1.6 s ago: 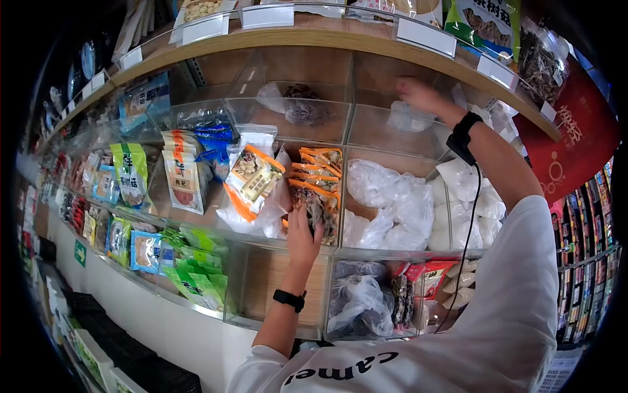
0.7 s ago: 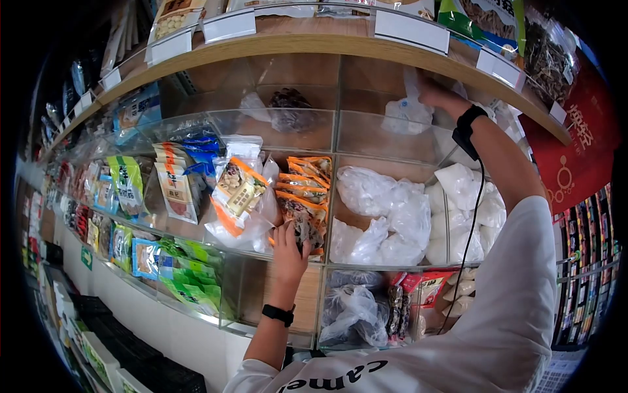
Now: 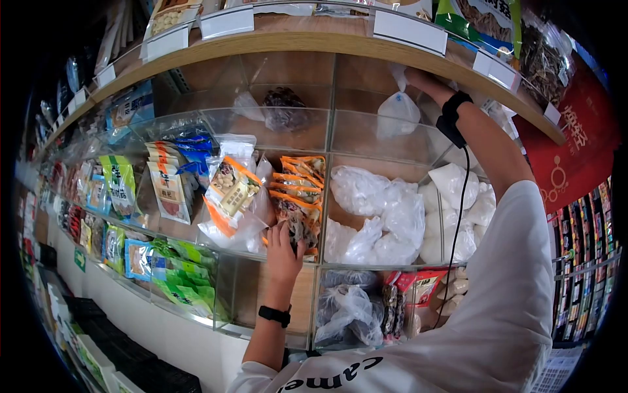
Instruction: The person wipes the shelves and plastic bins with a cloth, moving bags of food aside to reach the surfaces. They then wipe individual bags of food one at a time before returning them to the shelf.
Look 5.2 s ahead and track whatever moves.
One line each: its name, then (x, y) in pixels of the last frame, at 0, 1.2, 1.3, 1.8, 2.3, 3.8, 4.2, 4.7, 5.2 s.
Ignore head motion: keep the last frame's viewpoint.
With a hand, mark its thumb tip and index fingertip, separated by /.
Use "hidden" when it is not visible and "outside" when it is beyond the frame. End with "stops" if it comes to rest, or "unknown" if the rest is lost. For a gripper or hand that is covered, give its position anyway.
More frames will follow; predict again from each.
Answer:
gray cleaning cloth: (297, 231) (293, 253) (297, 268) (342, 298) (409, 276) (331, 268) (372, 267) (361, 257) (369, 258)
small knotted bag of white food: (397, 113) (364, 129) stops
left hand: (299, 237)/(286, 219) (292, 256)/(275, 243) (295, 272)/(279, 259) (347, 309)/(328, 294) (400, 302)/(404, 282) (350, 294)/(324, 277) (383, 304)/(366, 281) (374, 308)/(367, 288) (375, 294)/(357, 275)
right hand: (407, 62)/(407, 46) (406, 139)/(381, 114) (369, 228)/(344, 202) (355, 308)/(344, 290) (404, 278)/(417, 260) (344, 279)/(328, 268) (380, 278)/(372, 267) (374, 256)/(354, 245) (362, 253)/(360, 254)

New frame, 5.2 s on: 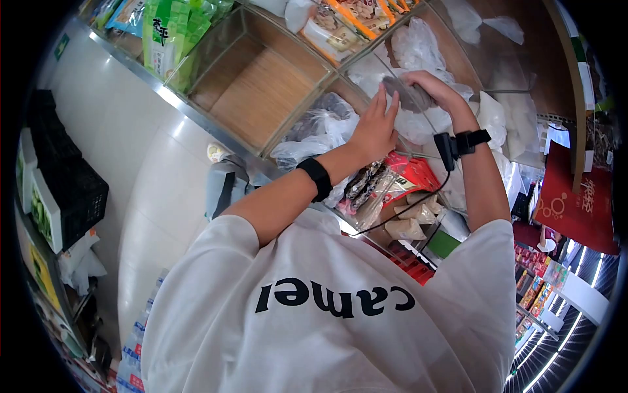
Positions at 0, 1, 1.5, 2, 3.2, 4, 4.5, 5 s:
gray cleaning cloth: (407, 93) (384, 75) (395, 79) (402, 86) (356, 82) (371, 95) (423, 138) (464, 160)
left hand: (392, 129)/(397, 91) (382, 125)/(394, 105) (379, 119)/(395, 98) (374, 121)/(390, 100) (352, 109)/(334, 74) (361, 140)/(373, 104) (385, 175)/(401, 149) (408, 142)/(433, 117)
right hand: (409, 81)/(399, 85) (389, 69)/(376, 61) (399, 75)/(384, 70) (413, 93)/(398, 73) (352, 96)/(342, 75) (374, 114)/(373, 88) (418, 151)/(420, 130) (466, 159)/(479, 143)

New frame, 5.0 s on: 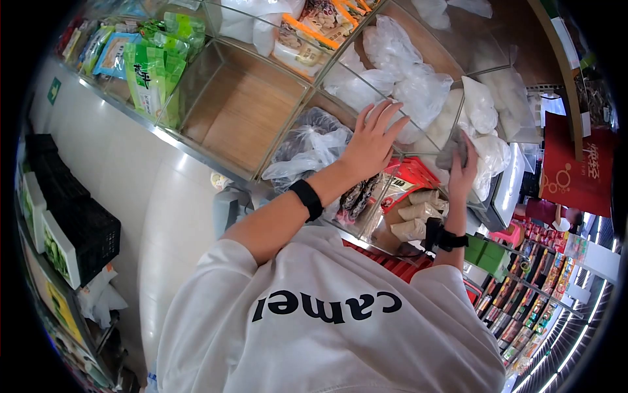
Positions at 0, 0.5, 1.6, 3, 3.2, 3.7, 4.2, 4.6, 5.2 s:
gray cleaning cloth: (452, 151) (433, 142) (435, 145) (397, 127) (298, 92) (297, 74) (302, 71) (313, 74) (315, 81)
left hand: (389, 144)/(408, 114) (386, 144)/(407, 110) (382, 144)/(405, 111) (358, 139)/(365, 102) (298, 112)/(290, 81) (295, 113)/(287, 86) (293, 119)/(295, 92) (299, 128)/(305, 97) (311, 132)/(308, 103)
right hand: (454, 150)/(465, 131) (430, 145)/(433, 132) (432, 150)/(438, 140) (390, 138)/(401, 109) (306, 107)/(289, 91) (302, 91)/(292, 76) (306, 92)/(296, 70) (313, 96)/(310, 70) (315, 103)/(311, 78)

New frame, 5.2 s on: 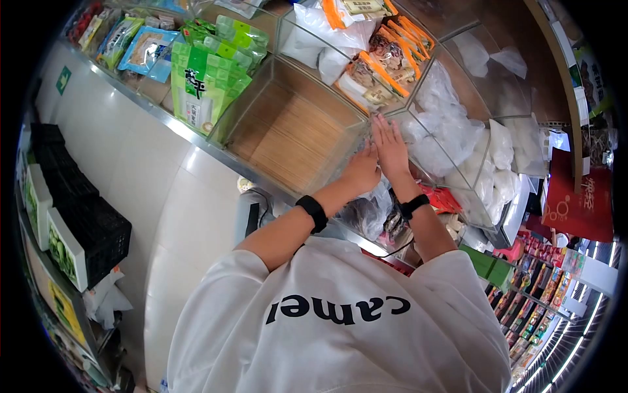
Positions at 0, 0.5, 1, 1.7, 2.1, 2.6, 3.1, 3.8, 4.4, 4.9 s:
gray cleaning cloth: (380, 120) (399, 120) (400, 119) (403, 120) (395, 123) (384, 127) (384, 126) (388, 125) (341, 146) (230, 142)
left hand: (374, 168)/(371, 139) (388, 180)/(389, 143) (392, 165)/(391, 128) (399, 162)/(397, 132) (394, 166)/(389, 139) (386, 163)/(379, 137) (385, 160)/(373, 134) (386, 164)/(381, 132) (266, 145)/(272, 139) (194, 128)/(200, 116)
right hand: (378, 140)/(377, 117) (390, 140)/(393, 116) (394, 140)/(394, 114) (400, 139)/(399, 116) (390, 145)/(387, 119) (381, 148)/(375, 123) (378, 142)/(376, 117) (389, 152)/(386, 117) (340, 158)/(349, 136) (233, 155)/(235, 130)

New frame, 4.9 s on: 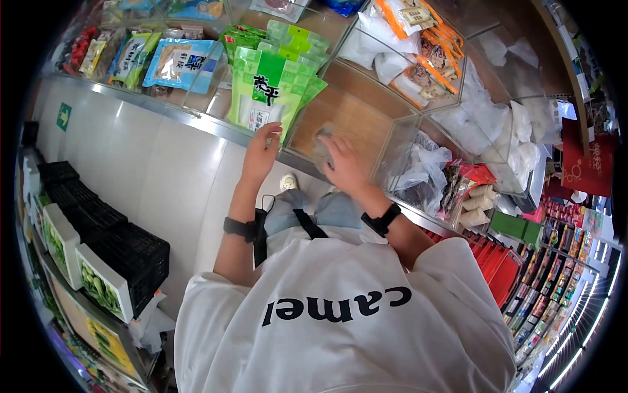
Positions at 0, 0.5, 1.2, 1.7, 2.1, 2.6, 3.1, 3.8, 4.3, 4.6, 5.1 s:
gray cleaning cloth: (323, 145) (337, 165) (394, 127) (394, 128) (393, 129) (392, 131) (388, 171) (361, 134) (300, 120) (303, 116) (309, 106)
left hand: (277, 135)/(280, 122) (298, 156)/(303, 150) (339, 164)/(343, 152) (372, 185)/(373, 177) (377, 174)/(375, 170) (358, 170)/(357, 168) (358, 176)/(354, 167) (349, 145)/(347, 124) (318, 144)/(319, 119) (321, 149)/(320, 127) (324, 145)/(319, 121)
right hand: (327, 157)/(327, 134) (340, 181)/(339, 163) (400, 128)/(392, 121) (386, 174)/(386, 171) (388, 173)/(387, 169) (398, 140)/(396, 139) (404, 171)/(394, 166) (365, 133)/(367, 116) (303, 118)/(303, 109) (306, 118)/(308, 107) (311, 110)/(309, 99)

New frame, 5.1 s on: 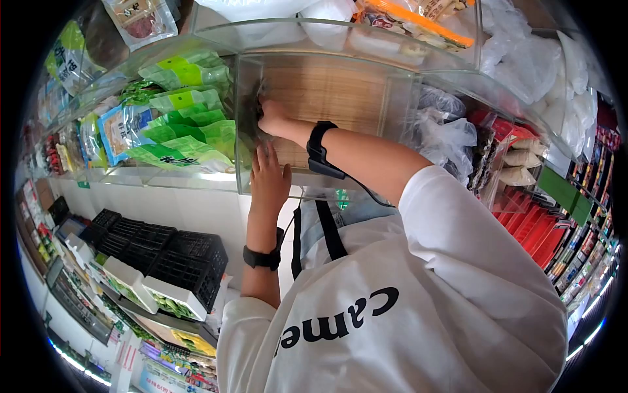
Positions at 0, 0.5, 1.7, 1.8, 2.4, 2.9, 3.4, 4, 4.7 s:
gray cleaning cloth: (258, 110) (252, 127) (271, 144) (271, 149) (344, 84) (310, 93) (322, 85) (268, 137) (349, 109)
left hand: (287, 165)/(269, 139) (301, 169)/(276, 146) (279, 160)/(263, 141) (272, 164)/(259, 145) (319, 160)/(308, 142) (307, 160)/(296, 143) (310, 168)/(300, 148) (296, 171)/(294, 171) (280, 171)/(279, 164)
right hand: (263, 116)/(256, 99) (258, 133)/(251, 118) (262, 134)/(259, 118) (267, 157)/(261, 134) (339, 90)/(350, 70) (296, 107)/(294, 95) (323, 93)/(320, 73) (277, 146)/(271, 138) (345, 118)/(345, 100)

